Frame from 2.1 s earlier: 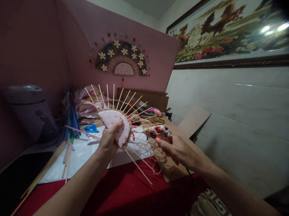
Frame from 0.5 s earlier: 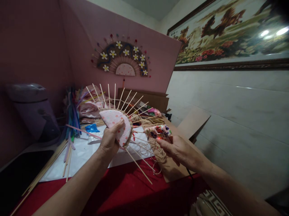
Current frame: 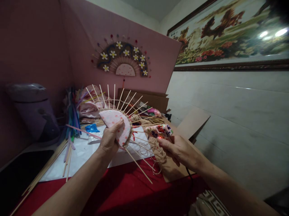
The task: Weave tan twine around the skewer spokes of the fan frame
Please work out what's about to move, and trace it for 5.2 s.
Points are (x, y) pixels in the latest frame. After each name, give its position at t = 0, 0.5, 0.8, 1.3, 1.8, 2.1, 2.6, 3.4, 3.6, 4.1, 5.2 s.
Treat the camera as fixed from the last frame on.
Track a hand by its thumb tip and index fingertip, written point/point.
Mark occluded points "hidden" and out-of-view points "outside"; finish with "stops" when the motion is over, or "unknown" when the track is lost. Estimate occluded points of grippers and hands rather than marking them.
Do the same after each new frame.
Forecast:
floral-patterned hot glue gun: (162, 131) (163, 131) (162, 130) (172, 122) (180, 126) (175, 142) (180, 145) stops
right hand: (158, 138)/(168, 149) (159, 138)/(169, 150) (158, 137)/(168, 149) (166, 129)/(166, 141) (178, 132)/(179, 132) (180, 146)/(176, 140) (156, 135)/(153, 134) (151, 136)/(148, 138) (151, 137)/(146, 138) (149, 139)/(146, 141) (146, 141)/(146, 144)

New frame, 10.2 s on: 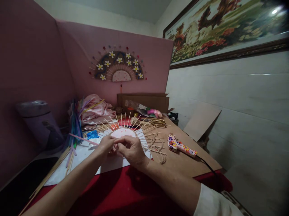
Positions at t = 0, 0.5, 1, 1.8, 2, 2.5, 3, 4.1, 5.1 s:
left hand: (120, 131)/(120, 129) (121, 138)/(122, 137) (122, 139)/(121, 139) (123, 141)/(119, 143) (122, 142)/(118, 144) (119, 136)/(118, 142) (125, 140)/(120, 142) (124, 138)/(121, 143) (122, 137)/(121, 144)
right hand: (118, 145)/(113, 143) (122, 136)/(122, 137) (121, 138)/(126, 140) (121, 140)/(123, 142) (122, 142)/(120, 144) (120, 137)/(122, 140) (120, 139)/(122, 141) (120, 138)/(123, 142) (124, 136)/(124, 137)

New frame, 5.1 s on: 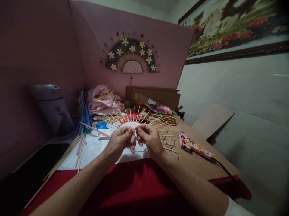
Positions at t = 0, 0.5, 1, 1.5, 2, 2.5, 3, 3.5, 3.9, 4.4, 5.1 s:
left hand: (135, 129)/(134, 136) (136, 129)/(136, 134) (138, 130)/(135, 137) (138, 132)/(134, 136) (134, 134)/(136, 137) (134, 129)/(134, 132) (136, 131)/(134, 134) (135, 132)/(131, 128) (135, 133)/(132, 127) (131, 130)/(129, 127) (127, 134)/(126, 129)
right hand: (137, 128)/(136, 130) (137, 129)/(137, 131) (138, 127)/(139, 131) (134, 131)/(138, 135) (132, 132)/(137, 135) (136, 130)/(137, 134) (136, 129)/(135, 135) (135, 130)/(135, 130) (138, 131)/(136, 135) (141, 131)/(140, 137) unknown

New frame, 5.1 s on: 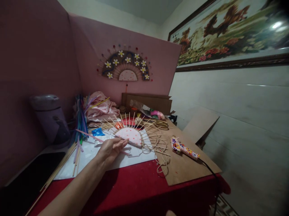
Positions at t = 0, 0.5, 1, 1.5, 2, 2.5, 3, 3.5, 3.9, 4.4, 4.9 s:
pink fan frame with skewer spokes: (129, 133) (134, 128) (132, 119) (123, 106) (102, 96) (107, 109) (106, 112) (106, 111) (107, 113) (112, 117) (112, 116)
length of tan twine: (161, 152) (161, 152) (161, 152) (161, 152) (139, 131) (142, 134) (152, 144) (160, 151) (156, 154) (146, 159) (145, 157)
left hand: (123, 140)/(122, 135) (126, 133)/(124, 131) (120, 123)/(121, 120) (120, 111)/(118, 107) (101, 100)/(97, 96) (109, 113)/(107, 110) (110, 117)/(108, 113) (110, 116)/(107, 112) (110, 117)/(107, 113) (118, 125)/(114, 118) (118, 123)/(116, 116)

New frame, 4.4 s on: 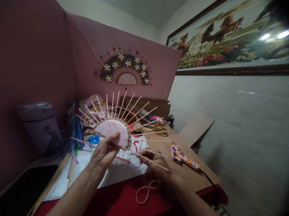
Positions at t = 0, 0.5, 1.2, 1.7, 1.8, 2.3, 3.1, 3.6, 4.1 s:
floral-patterned hot glue gun: (182, 156) (182, 156) (182, 156) (182, 156) (182, 156) (181, 154) (203, 141) (175, 147) (170, 151)
length of tan twine: (149, 174) (148, 172) (148, 170) (153, 161) (152, 161) (149, 164) stops
left hand: (118, 135)/(114, 128) (118, 133)/(116, 125) (115, 131)/(111, 129) (116, 131)/(113, 127) (116, 131)/(114, 128) (117, 131)/(114, 129) (119, 131)/(117, 127) (122, 133)/(120, 129) (127, 137)/(125, 132)
right hand: (139, 157)/(139, 160) (142, 155)/(142, 158) (146, 151)/(146, 155) (155, 147)/(154, 148) (154, 146)/(153, 146) (182, 150)/(178, 143) (189, 151)/(184, 149) (159, 152)/(167, 165) (162, 155)/(171, 169)

